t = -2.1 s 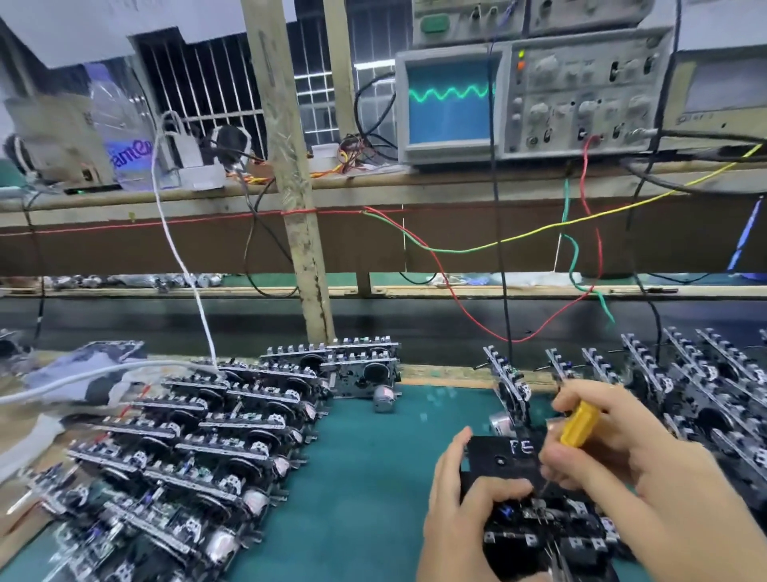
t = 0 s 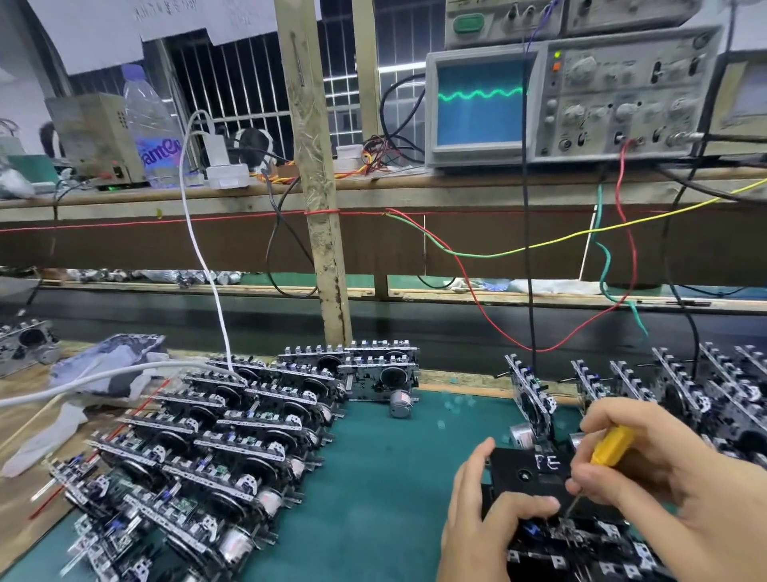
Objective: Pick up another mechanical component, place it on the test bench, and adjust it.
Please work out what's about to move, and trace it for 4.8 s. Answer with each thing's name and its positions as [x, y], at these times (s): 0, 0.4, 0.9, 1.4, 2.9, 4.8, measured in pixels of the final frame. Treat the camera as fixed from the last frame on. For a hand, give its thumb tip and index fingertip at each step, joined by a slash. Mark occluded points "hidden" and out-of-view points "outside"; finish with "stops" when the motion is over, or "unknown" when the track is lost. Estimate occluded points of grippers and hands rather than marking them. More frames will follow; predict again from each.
yellow-handled screwdriver: [598, 464] [591, 456] [593, 455] [589, 439] [677, 562] outside
black cassette tape marked FE: [544, 476] [551, 480] [548, 482] [539, 482] [576, 493] hidden
metal cassette deck mechanism: [573, 546] [577, 546] [562, 543] [551, 542] [582, 545] outside
left hand: [570, 536]/[559, 480] [571, 542]/[572, 516] outside/[556, 510] outside/[556, 512] outside/[542, 482] [529, 521]/[625, 532]
right hand: [589, 495]/[577, 434] [588, 434]/[556, 400] [581, 434]/[557, 416] [554, 432]/[547, 397] outside/[624, 512] outside

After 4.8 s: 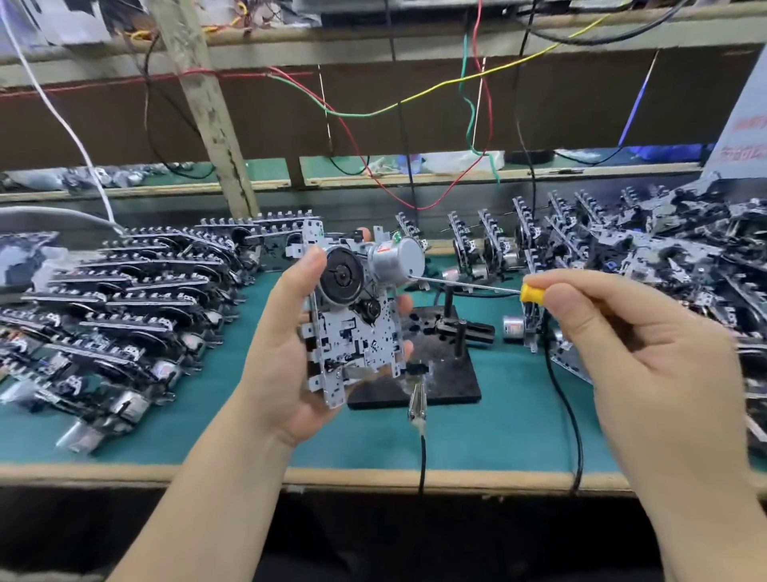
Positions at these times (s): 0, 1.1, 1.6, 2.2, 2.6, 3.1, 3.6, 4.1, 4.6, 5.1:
yellow-handled screwdriver: [527, 293] [514, 284] [515, 295] [518, 298] [517, 298] [561, 306] [541, 334] [501, 289] [466, 308] [468, 311]
black cassette tape marked FE: hidden hidden hidden hidden hidden [420, 275] [426, 286] [431, 289] [405, 284] [403, 284]
metal cassette deck mechanism: [356, 310] [354, 318] [353, 321] [358, 323] [360, 323] [420, 306] [428, 315] [431, 319] [405, 316] [408, 316]
metal probe clip with black cable: [418, 404] [418, 404] [418, 404] [418, 404] [418, 404] [418, 404] [418, 404] [418, 404] [418, 404] [414, 350]
left hand: [327, 254]/[394, 259] [360, 295]/[374, 263] [370, 295]/[361, 258] [377, 302]/[366, 262] [383, 302]/[365, 260] [444, 333]/[437, 240] [448, 341]/[440, 256] [447, 346]/[450, 261] [403, 371]/[402, 289] [418, 358]/[409, 304]
right hand: [548, 287]/[521, 292] [555, 271]/[521, 259] [550, 285]/[533, 292] [556, 281]/[539, 293] [558, 281]/[534, 297] [582, 285]/[572, 287] [559, 305]/[537, 315] [471, 283]/[458, 279] [444, 319]/[431, 292] [437, 338]/[432, 289]

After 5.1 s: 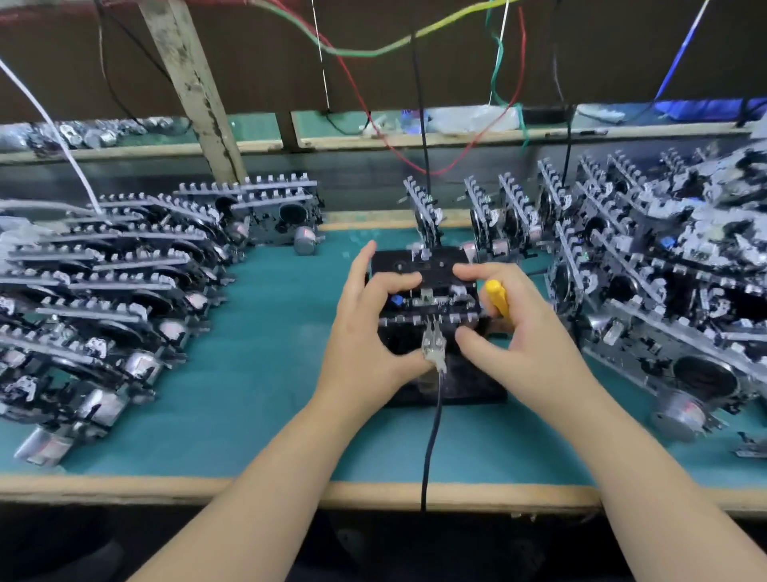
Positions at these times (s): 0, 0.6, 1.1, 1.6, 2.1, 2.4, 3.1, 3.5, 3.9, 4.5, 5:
yellow-handled screwdriver: [499, 300] [496, 304] [494, 306] [493, 306] [493, 306] [492, 306] [493, 305] [494, 306] [491, 305] [507, 330] [492, 309]
black cassette tape marked FE: [419, 266] [421, 267] [424, 269] [420, 270] [421, 270] [425, 271] [425, 270] [425, 270] [422, 269] [431, 272] [293, 302]
metal probe clip with black cable: [434, 346] [433, 345] [432, 346] [428, 346] [425, 345] [423, 345] [426, 345] [428, 345] [426, 345] [439, 412] [439, 412]
left hand: [435, 352]/[427, 290] [443, 349]/[425, 280] [448, 355]/[430, 287] [445, 357]/[430, 288] [436, 353]/[431, 287] [441, 356]/[430, 286] [439, 353]/[433, 289] [443, 352]/[432, 285] [439, 354]/[430, 286] [442, 293]/[430, 256] [281, 271]/[268, 261]
right hand: [459, 331]/[455, 274] [451, 327]/[452, 276] [454, 323]/[455, 279] [459, 321]/[458, 273] [462, 321]/[460, 272] [462, 318]/[459, 271] [461, 320]/[459, 272] [459, 319]/[458, 271] [459, 318]/[458, 273] [464, 361]/[487, 279] [473, 336]/[471, 288]

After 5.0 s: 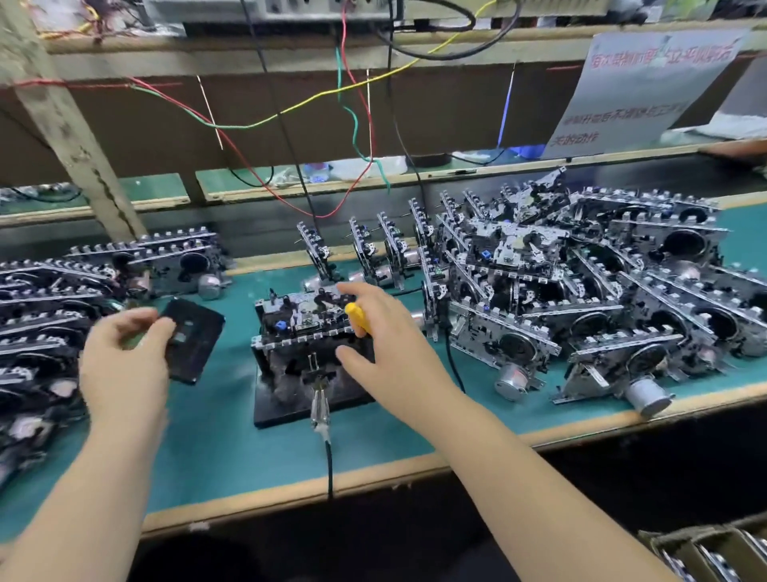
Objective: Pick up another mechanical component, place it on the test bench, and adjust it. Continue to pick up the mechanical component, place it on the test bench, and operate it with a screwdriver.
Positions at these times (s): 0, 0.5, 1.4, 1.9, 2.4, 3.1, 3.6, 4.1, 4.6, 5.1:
yellow-handled screwdriver: [357, 319] [324, 283] outside [583, 226] [264, 306] outside outside [175, 301] [304, 268] [317, 269]
black cassette tape marked FE: [189, 341] [216, 400] stops
metal cassette deck mechanism: [304, 319] [301, 299] outside hidden hidden hidden hidden hidden hidden hidden
metal cassette deck mechanism: hidden hidden hidden hidden outside outside outside [114, 331] [271, 308] [289, 314]
left hand: [174, 313]/[160, 306] [264, 335]/[255, 297] [761, 189]/[736, 149] [521, 243]/[539, 221] [230, 324]/[228, 311] outside unknown
right hand: [343, 343]/[339, 305] [339, 303]/[336, 294] outside [705, 283]/[724, 281] [231, 346]/[251, 332] outside outside [95, 370]/[176, 326] [299, 341]/[312, 287] [322, 357]/[323, 284]

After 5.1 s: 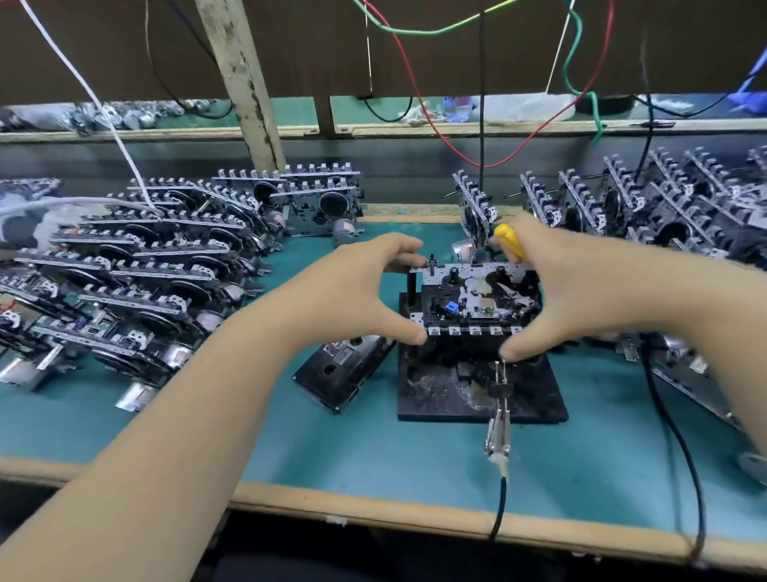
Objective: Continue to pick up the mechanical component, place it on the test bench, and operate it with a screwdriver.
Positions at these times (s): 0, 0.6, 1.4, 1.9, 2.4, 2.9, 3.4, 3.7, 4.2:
yellow-handled screwdriver: [511, 242] [549, 243] [584, 265] [588, 276] [590, 278] [636, 282] [616, 309] [608, 217] [542, 218]
black cassette tape marked FE: [344, 364] [352, 354] [489, 276] [487, 275] [485, 277] [487, 265] [487, 269] [485, 269] [480, 274]
metal cassette deck mechanism: [473, 299] [479, 305] [497, 318] [494, 315] [493, 316] [502, 305] [501, 308] [498, 309] [490, 315]
metal probe clip with black cable: [499, 433] [499, 433] [499, 433] [499, 433] [495, 358] [499, 351] [498, 363] stops
left hand: [424, 339]/[424, 241] [372, 392]/[345, 307] [475, 294]/[484, 281] [454, 328]/[478, 282] [501, 366]/[488, 303] [513, 364]/[479, 266] [520, 368]/[488, 288] [511, 361]/[486, 291] [493, 360]/[481, 299]
right hand: [499, 360]/[509, 262] [538, 351]/[544, 269] [526, 269]/[561, 281] [547, 270]/[561, 293] [552, 274]/[544, 286] [563, 288]/[555, 275] [585, 325]/[591, 324] [569, 230]/[601, 202] [523, 225]/[545, 188]

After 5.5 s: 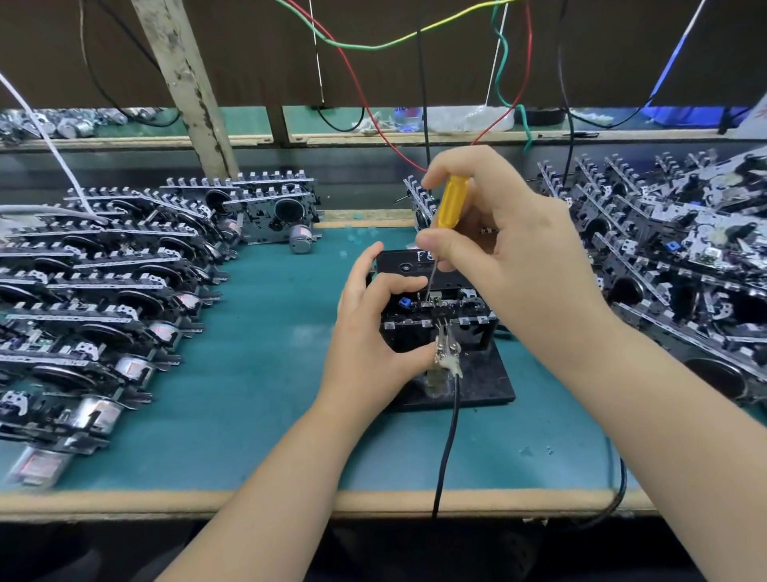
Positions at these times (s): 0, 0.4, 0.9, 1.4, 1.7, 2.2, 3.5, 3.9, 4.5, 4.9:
yellow-handled screwdriver: [445, 226] [452, 210] [445, 219] [468, 211] [503, 294] [519, 301] [519, 307] [531, 305] [550, 302] [631, 285]
black cassette tape marked FE: [425, 270] [429, 270] [427, 270] [425, 271] [430, 267] [435, 269] [443, 265] [440, 266] [436, 268] [458, 273]
metal cassette deck mechanism: [436, 308] [437, 308] [436, 312] [433, 312] [432, 308] [436, 307] [445, 305] [443, 306] [439, 308] [462, 308]
metal probe clip with black cable: [447, 350] [447, 349] [445, 354] [440, 348] [434, 344] [427, 351] [442, 347] [439, 347] [436, 347] [453, 418]
left hand: [448, 345]/[433, 290] [447, 346]/[430, 290] [456, 353]/[431, 294] [445, 341]/[428, 273] [425, 301]/[413, 256] [443, 352]/[391, 262] [474, 349]/[447, 280] unknown
right hand: [426, 234]/[429, 190] [438, 215]/[445, 184] [430, 214]/[419, 173] [458, 201]/[456, 158] [472, 305]/[458, 272] [470, 330]/[479, 281] [470, 322]/[495, 302] unknown

